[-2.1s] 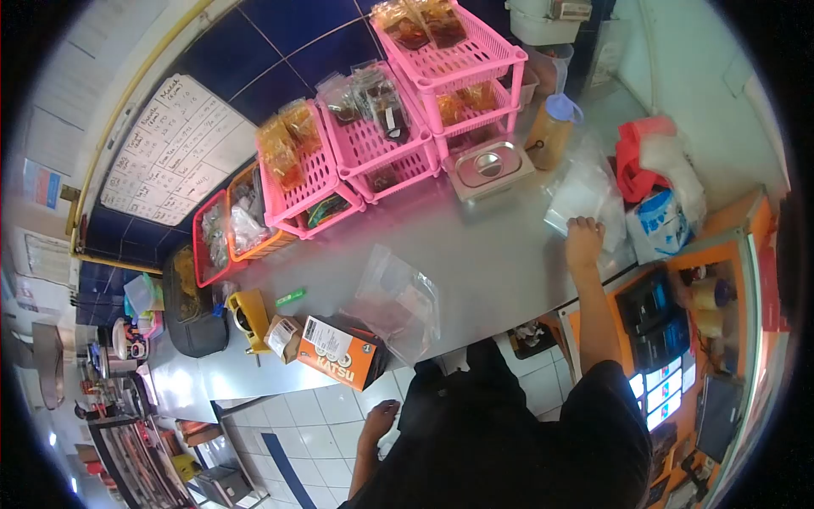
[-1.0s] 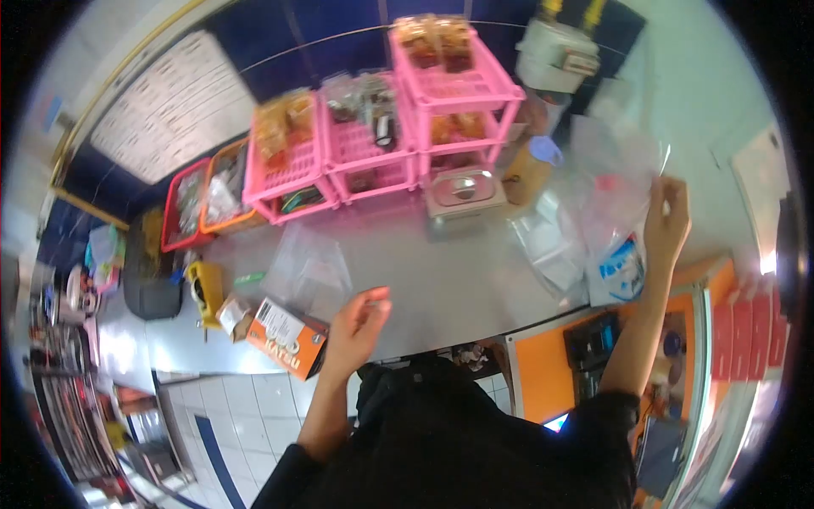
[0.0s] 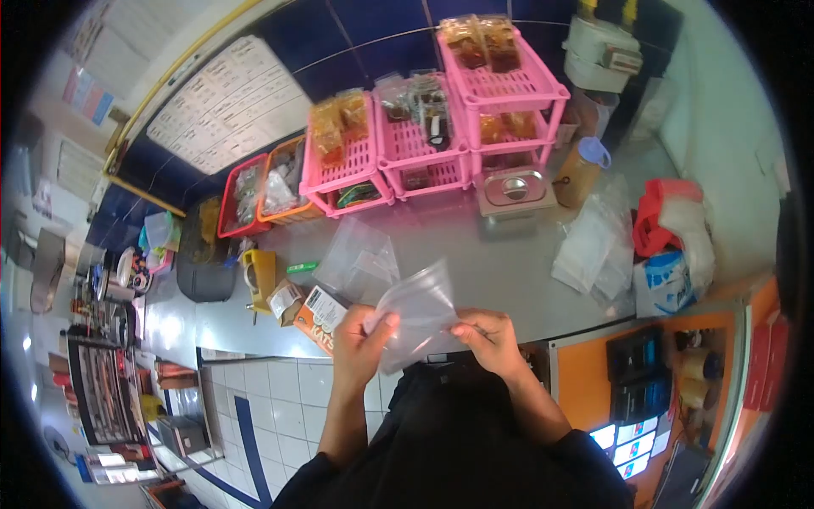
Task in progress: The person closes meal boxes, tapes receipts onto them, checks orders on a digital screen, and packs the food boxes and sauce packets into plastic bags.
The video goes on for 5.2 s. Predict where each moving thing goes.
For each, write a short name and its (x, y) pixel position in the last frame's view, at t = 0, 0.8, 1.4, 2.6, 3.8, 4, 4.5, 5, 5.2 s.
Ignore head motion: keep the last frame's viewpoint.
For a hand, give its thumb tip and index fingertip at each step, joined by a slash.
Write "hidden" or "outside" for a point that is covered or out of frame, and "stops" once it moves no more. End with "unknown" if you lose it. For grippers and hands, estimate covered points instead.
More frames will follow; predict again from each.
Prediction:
clear plastic carrier bag: (415, 316) (379, 344) (274, 432) (296, 439) (312, 421) (264, 394) (278, 374) (323, 353) (313, 369)
orange and blue katsu box: hidden hidden (331, 335) (331, 335) (328, 399) (327, 420) (323, 354) (366, 326) (380, 316)
flat clear plastic bag: (357, 260) (357, 260) (357, 260) (398, 197) (331, 244) hidden hidden hidden hidden
left hand: (393, 317)/(389, 318) (325, 336)/(322, 344) (265, 433)/(255, 417) (273, 438)/(263, 431) (300, 418)/(301, 415) (264, 402)/(265, 391) (287, 428)/(277, 413) (302, 402)/(297, 392) (299, 415)/(290, 411)
right hand: (450, 336)/(446, 328) (447, 331)/(451, 300) (276, 422)/(256, 415) (438, 181)/(438, 174) (297, 411)/(286, 376) (289, 431)/(285, 409) (299, 349)/(308, 331) (346, 327)/(364, 306) (364, 316)/(389, 294)

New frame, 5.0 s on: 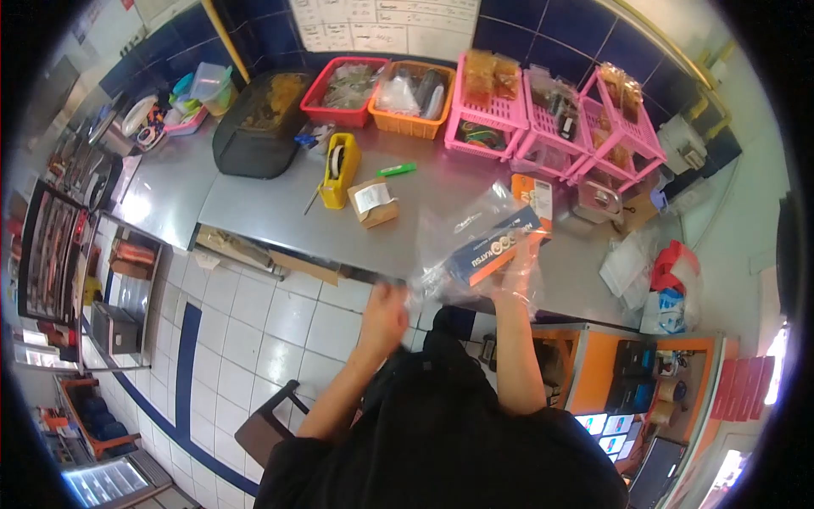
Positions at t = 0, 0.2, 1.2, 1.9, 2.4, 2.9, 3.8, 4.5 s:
clear plastic carrier bag: (473, 252) (484, 262) (438, 236) (442, 242) (460, 218) (495, 223) (467, 234) (474, 212)
orange katsu box with receipt: (533, 201) (533, 201) (536, 237) (448, 216) (448, 216) (448, 216) (448, 216) (460, 218)
orange and blue katsu box: (493, 247) (502, 244) (450, 234) (450, 234) (450, 234) hidden hidden hidden
left hand: (404, 307)/(411, 291) (428, 316)/(430, 306) (408, 242)/(411, 251) (440, 291)/(435, 292) (441, 264)/(440, 274) (504, 252)/(508, 263) (458, 242)/(467, 254) (409, 203)/(422, 211)
right hand: (509, 234)/(516, 224) (517, 232)/(533, 224) (530, 231)/(543, 198) (489, 226)/(512, 208) (511, 182)/(505, 165) (495, 244)/(495, 235) (462, 272)/(462, 266) (525, 198)/(518, 192)

